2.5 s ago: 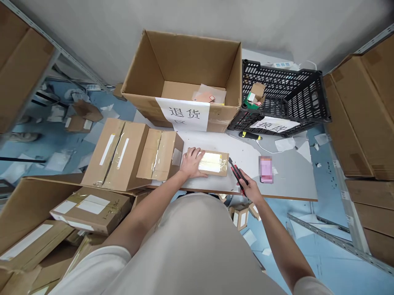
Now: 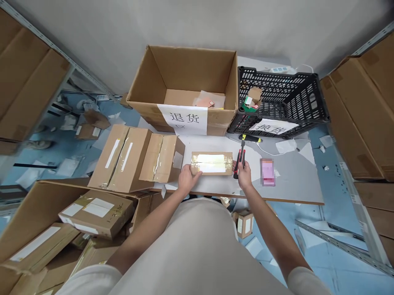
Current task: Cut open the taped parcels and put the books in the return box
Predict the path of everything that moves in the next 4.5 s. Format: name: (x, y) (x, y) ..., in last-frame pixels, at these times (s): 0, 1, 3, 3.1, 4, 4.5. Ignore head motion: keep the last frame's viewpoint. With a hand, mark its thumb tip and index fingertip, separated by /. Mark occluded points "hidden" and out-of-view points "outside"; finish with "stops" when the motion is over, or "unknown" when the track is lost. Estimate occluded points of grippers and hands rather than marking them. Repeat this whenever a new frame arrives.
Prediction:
red and black utility knife: (239, 161) (245, 176) (233, 175) (233, 175) (231, 155) (206, 158)
left hand: (200, 171)/(191, 166) (209, 176)/(207, 153) (192, 179)/(193, 173) (193, 177)/(193, 173) (202, 172)/(210, 169) (204, 170)/(209, 168)
right hand: (240, 162)/(238, 161) (245, 174)/(242, 174) (233, 178)/(230, 178) (233, 177)/(230, 178) (229, 160)/(229, 156) (209, 161)/(210, 160)

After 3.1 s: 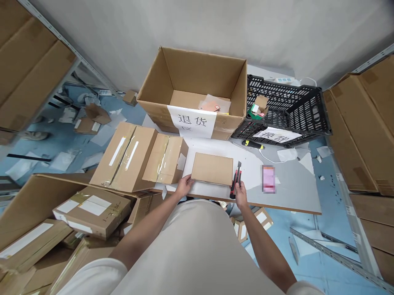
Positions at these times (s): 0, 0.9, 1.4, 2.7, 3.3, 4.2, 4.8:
red and black utility knife: (236, 180) (236, 160) (211, 162) (245, 179) (248, 176) (247, 183) (247, 186)
left hand: (196, 180)/(196, 175) (206, 175)/(214, 173) (207, 174)/(213, 172) (211, 177)/(210, 152) (211, 175)/(211, 152) (211, 178)/(212, 154) (211, 178)/(213, 155)
right hand: (237, 183)/(232, 183) (234, 165)/(234, 161) (214, 165)/(214, 163) (247, 181)/(244, 180) (250, 179)/(247, 178) (249, 185)/(249, 188) (249, 186)/(249, 190)

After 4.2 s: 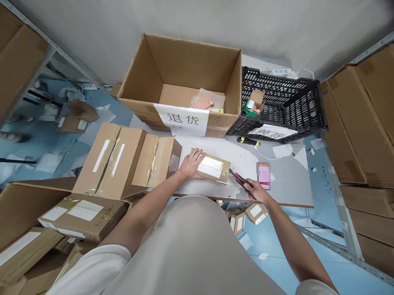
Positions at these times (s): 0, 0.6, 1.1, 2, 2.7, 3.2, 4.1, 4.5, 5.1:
red and black utility knife: (243, 183) (242, 186) (242, 188) (244, 192) (241, 197) (251, 190) (227, 189) (239, 178) (240, 171)
left hand: (205, 179)/(206, 155) (206, 179)/(207, 155) (206, 180)/(207, 156) (206, 180)/(208, 157) (206, 180)/(207, 157) (210, 181)/(202, 156) (205, 159)/(203, 145) (198, 162)/(192, 155) (195, 170)/(192, 161)
right hand: (245, 185)/(245, 188) (244, 187)/(245, 190) (243, 189)/(242, 191) (242, 189)/(242, 193) (239, 193)/(239, 197) (252, 195)/(248, 193) (229, 190)/(225, 186) (241, 180)/(237, 176) (240, 176)/(237, 173)

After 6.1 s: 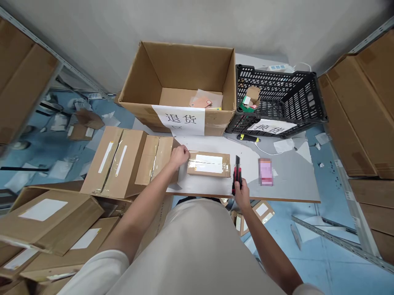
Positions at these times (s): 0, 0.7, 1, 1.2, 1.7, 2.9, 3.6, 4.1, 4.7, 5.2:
red and black utility knife: (237, 175) (223, 172) (230, 173) (231, 173) (235, 172) (239, 176) (249, 185) (231, 170) (231, 190) (231, 190)
left hand: (186, 153)/(188, 154) (182, 142)/(184, 142) (186, 143)/(186, 144) (188, 141)/(184, 147) (201, 164)/(197, 145) (200, 174)/(201, 152) (201, 178)/(199, 152) (196, 170)/(189, 157) (201, 177)/(204, 171) (200, 178)/(203, 172)
right hand: (236, 181)/(234, 178) (227, 179)/(225, 178) (232, 181)/(231, 179) (233, 182)/(232, 180) (237, 179)/(236, 182) (241, 178)/(243, 182) (252, 188)/(252, 191) (233, 177)/(237, 171) (216, 167)/(217, 153) (219, 146)/(219, 141)

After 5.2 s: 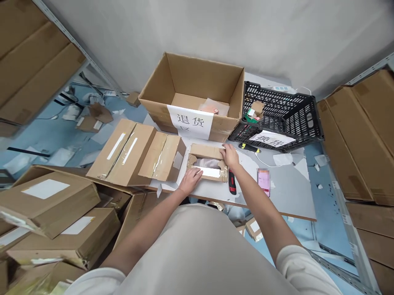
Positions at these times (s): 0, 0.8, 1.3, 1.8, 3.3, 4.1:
small taped cardboard parcel: (207, 164) (209, 169) (208, 173) (209, 173) (208, 170) (198, 166)
white foam wrapping sleeve: (208, 164) (208, 164) (208, 164) (208, 164) (205, 164) (200, 183)
left hand: (200, 178)/(204, 173) (189, 182)/(194, 161) (201, 175)/(202, 176) (199, 184)/(191, 159) (200, 182)/(190, 155) (194, 160)/(199, 157)
right hand: (221, 150)/(222, 146) (222, 187)/(215, 183) (216, 179)/(213, 180) (219, 184)/(230, 167) (213, 166)/(215, 166) (223, 170)/(219, 167)

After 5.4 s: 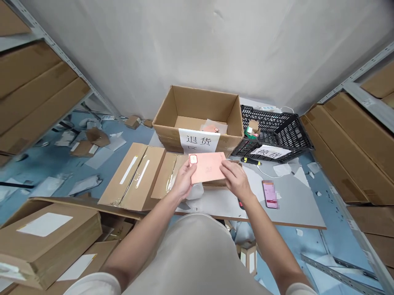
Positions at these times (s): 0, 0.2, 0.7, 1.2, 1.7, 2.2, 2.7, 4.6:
small taped cardboard parcel: (217, 182) (217, 182) (217, 182) (217, 182) (217, 182) (217, 182) (217, 182) (222, 173)
pink book with colourful cover: (207, 167) (216, 167) (220, 175) (229, 188) (222, 177) (225, 178) (222, 175) hidden
white foam wrapping sleeve: (190, 185) (190, 185) (190, 185) (190, 185) (190, 185) (190, 185) (190, 185) (204, 176)
left hand: (196, 163)/(199, 158) (200, 171)/(204, 161) (211, 183)/(214, 178) (222, 192)/(227, 189) (211, 188)/(213, 185) (212, 186)/(216, 187) (205, 182)/(213, 184) (206, 191)/(200, 181)
right hand: (227, 175)/(219, 167) (228, 179)/(224, 173) (232, 187)/(228, 181) (231, 171)/(228, 164) (237, 162)/(232, 161) (243, 160)/(234, 158) (236, 162)/(232, 162) (233, 184)/(234, 177)

